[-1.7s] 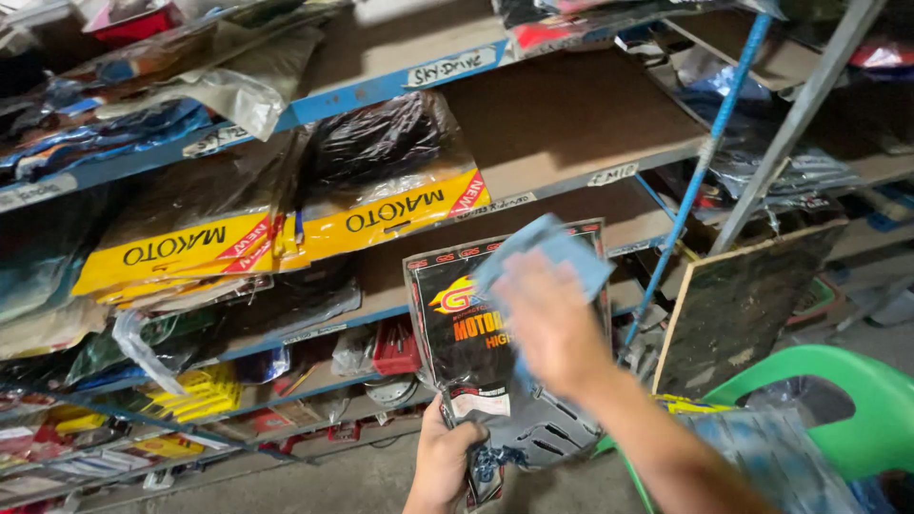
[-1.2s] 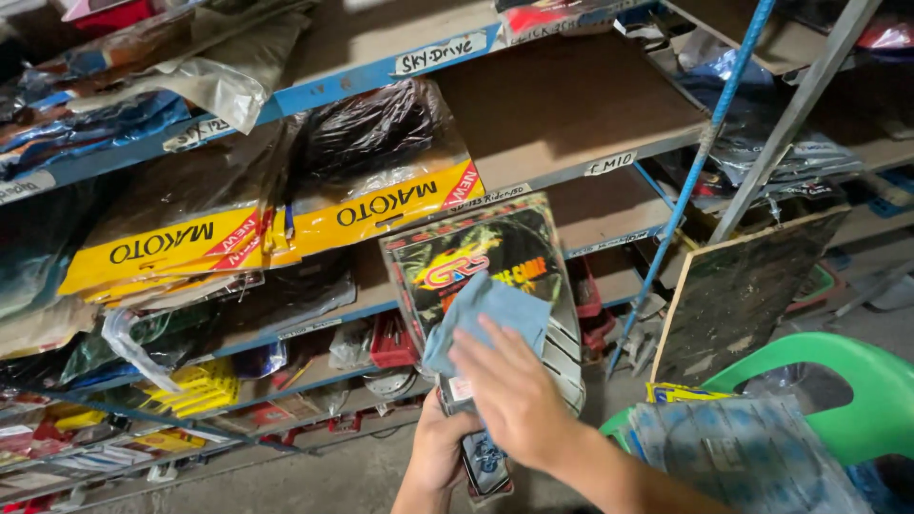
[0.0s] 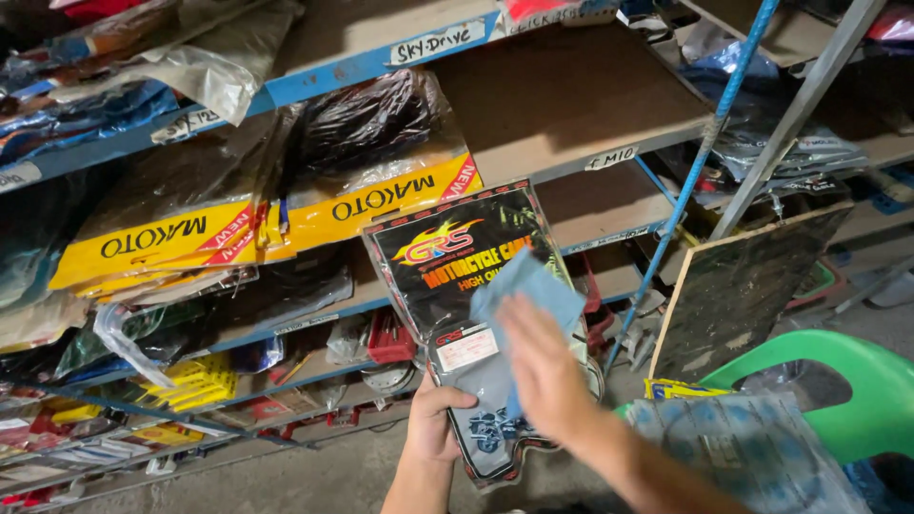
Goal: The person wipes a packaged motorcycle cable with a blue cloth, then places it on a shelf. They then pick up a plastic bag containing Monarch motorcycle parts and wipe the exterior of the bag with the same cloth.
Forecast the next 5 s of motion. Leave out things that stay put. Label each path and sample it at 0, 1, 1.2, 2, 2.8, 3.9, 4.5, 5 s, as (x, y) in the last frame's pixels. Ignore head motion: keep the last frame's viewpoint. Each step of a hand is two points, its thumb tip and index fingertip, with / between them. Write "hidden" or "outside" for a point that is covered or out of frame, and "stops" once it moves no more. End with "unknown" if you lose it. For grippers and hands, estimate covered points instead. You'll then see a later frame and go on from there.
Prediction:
light blue cloth: (528, 303) (498, 379) (542, 345) (500, 331) (578, 316) (627, 318) (611, 319) (460, 342)
black GRS motorcycle cable package: (478, 321) (482, 287) (467, 286) (486, 258) (476, 255) (517, 257) (494, 271) (494, 260)
left hand: (468, 405)/(460, 344) (419, 348)/(460, 335) (403, 330)/(440, 312) (461, 341)/(481, 339) (435, 321)/(478, 306) (499, 379)/(428, 321) (449, 351)/(469, 329) (427, 349)/(461, 315)
right hand: (514, 353)/(495, 308) (477, 466)/(461, 425) (523, 427)/(507, 389) (501, 407)/(479, 352) (564, 385)/(555, 333) (581, 310)/(602, 317) (602, 318)/(638, 282) (462, 384)/(441, 325)

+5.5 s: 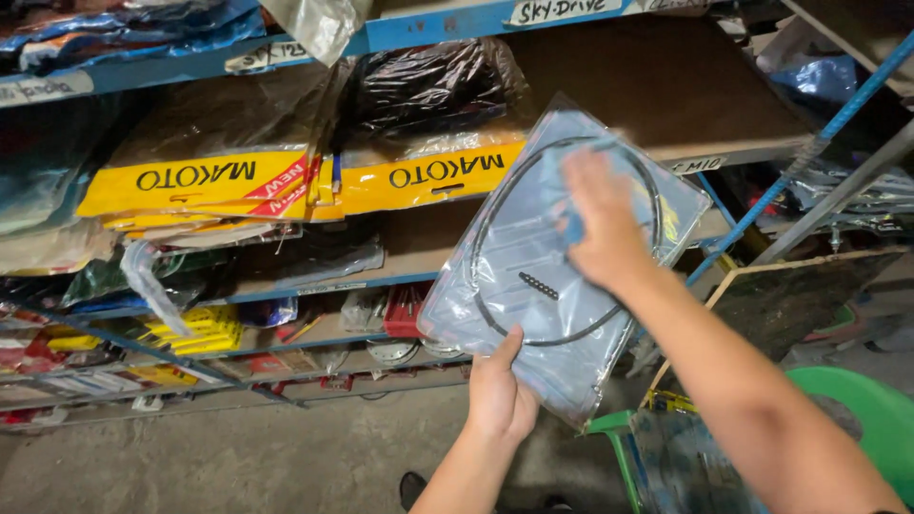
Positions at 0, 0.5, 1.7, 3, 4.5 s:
light blue cloth: (600, 193) (516, 295) (641, 253) (542, 343) (758, 444)
black GRS motorcycle cable package: (564, 260) (572, 258) (560, 252) (557, 248) (696, 259)
left hand: (517, 335)/(510, 307) (519, 340)/(510, 315) (483, 314)/(505, 291) (435, 298)/(471, 275) (725, 474)/(757, 449)
right hand: (565, 219)/(565, 150) (506, 282)/(467, 264) (642, 260)/(611, 239) (541, 363)/(512, 338) (783, 402)/(763, 397)

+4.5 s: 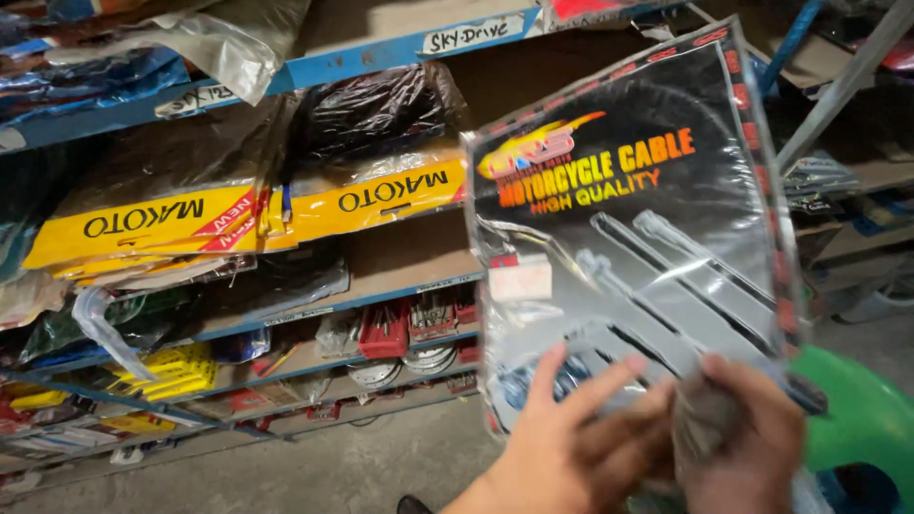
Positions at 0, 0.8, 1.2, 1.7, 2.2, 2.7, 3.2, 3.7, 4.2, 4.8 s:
light blue cloth: (710, 421) (587, 384) (676, 281) (472, 311) (492, 307) (507, 299) (504, 271) (505, 265) (489, 275) (509, 275)
black GRS motorcycle cable package: (628, 250) (508, 277) stops
left hand: (652, 445)/(676, 418) (460, 357)/(462, 336) (460, 354)/(472, 335) (434, 359)/(467, 332) (431, 357)/(474, 332) (433, 353)/(472, 326) stops
right hand: (728, 379)/(710, 376) (618, 295)/(601, 306) (710, 278)/(729, 259) (433, 400)/(426, 318) (462, 331)/(480, 300) (528, 244)/(530, 224) (480, 322)/(495, 255) (502, 308)/(493, 280) (511, 281)/(504, 262) (466, 322)/(465, 258)

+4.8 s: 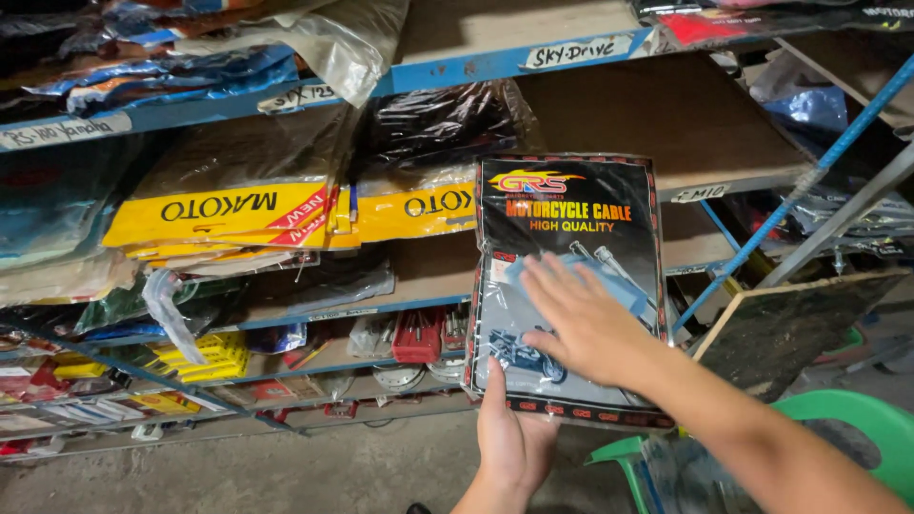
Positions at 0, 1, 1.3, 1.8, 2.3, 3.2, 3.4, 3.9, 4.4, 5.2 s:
light blue cloth: (574, 288) (590, 169) (553, 257) (618, 348) (649, 440) (776, 378) (737, 347) (701, 323) (673, 312) (679, 311)
black GRS motorcycle cable package: (571, 288) (558, 292) (563, 286) (578, 278) (629, 275) (765, 252) (791, 213) (767, 193) (761, 191) (776, 192)
left hand: (491, 363)/(528, 335) (483, 369)/(522, 344) (479, 365)/(519, 341) (479, 360)/(514, 337) (483, 360)/(515, 329) (618, 322)/(612, 296) (610, 295)/(594, 284) (610, 296)/(581, 288) (584, 278)/(569, 277) (593, 270)/(577, 268)
right hand: (526, 333)/(528, 268) (580, 182)/(593, 146) (531, 283)/(523, 231) (599, 378)/(580, 340) (662, 361)/(644, 356) (759, 365)/(759, 354) (747, 310)/(749, 305) (706, 288)/(717, 273) (680, 276)/(690, 270) (685, 274)/(690, 272)

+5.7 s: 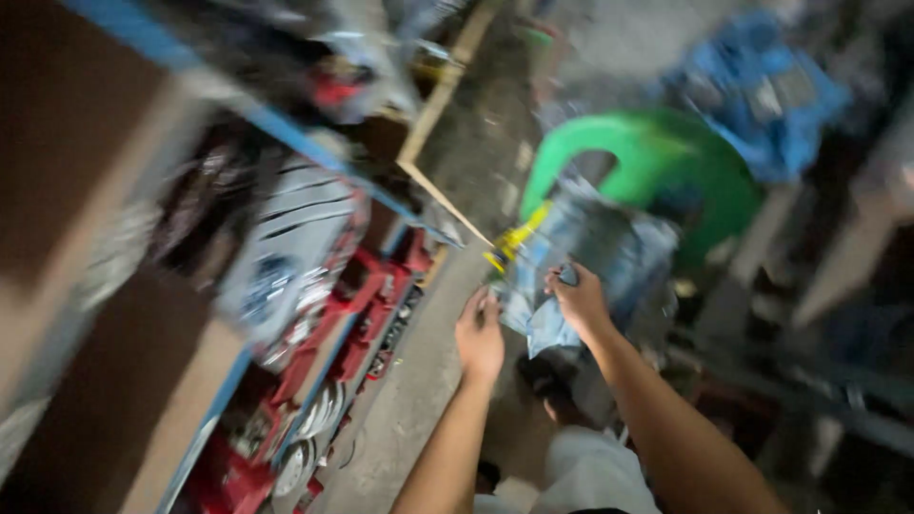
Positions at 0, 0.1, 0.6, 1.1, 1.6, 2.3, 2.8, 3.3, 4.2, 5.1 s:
light blue cloth: (554, 317) (545, 318) (501, 310) (549, 303) (637, 465) (608, 472) (490, 405) (347, 465) (316, 377) (414, 298)
translucent Monarch parts bag with blue logos: (600, 257) (600, 257) (373, 280) (393, 321) outside (420, 494) outside outside outside outside
left hand: (493, 293)/(487, 286) (484, 284)/(478, 277) (391, 245)/(371, 247) (403, 274)/(392, 269) (413, 490)/(423, 469) outside outside/(427, 496) outside/(396, 498) outside/(416, 479) outside/(435, 464)
right hand: (549, 277)/(549, 274) (543, 280)/(543, 277) (493, 278)/(513, 257) (527, 298)/(541, 294) (612, 445)/(619, 465) (584, 417)/(579, 393) (501, 349)/(514, 288) (305, 501)/(296, 405) (312, 418)/(283, 371) (395, 334)/(381, 290)

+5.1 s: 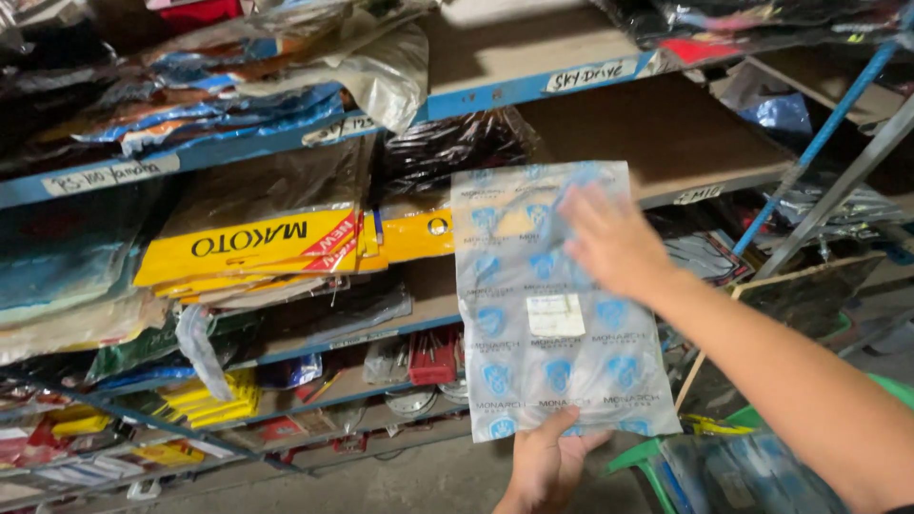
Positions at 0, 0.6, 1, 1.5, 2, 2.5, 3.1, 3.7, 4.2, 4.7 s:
light blue cloth: (586, 214) (541, 390) (612, 348) (617, 369) (492, 361) (600, 356) (603, 348) (578, 350) (551, 281) (527, 274)
translucent Monarch parts bag with blue logos: (557, 303) (541, 293) (524, 286) (522, 287) (520, 276) (521, 282) (513, 280) (520, 295) (525, 300) (529, 294)
left hand: (570, 415)/(550, 372) (554, 398)/(548, 365) (549, 398)/(532, 357) (517, 394)/(552, 383) (475, 387)/(537, 371) (468, 379)/(521, 348) (530, 386)/(563, 377) (561, 421)/(540, 379) (563, 419)/(555, 386) (565, 411)/(556, 377)
right hand: (563, 240)/(558, 207) (542, 412)/(526, 370) (604, 369)/(598, 339) (583, 402)/(580, 359) (503, 399)/(496, 405) (593, 382)/(583, 340) (589, 394)/(573, 360) (550, 384)/(539, 355) (523, 309)/(513, 270) (501, 305)/(485, 269)

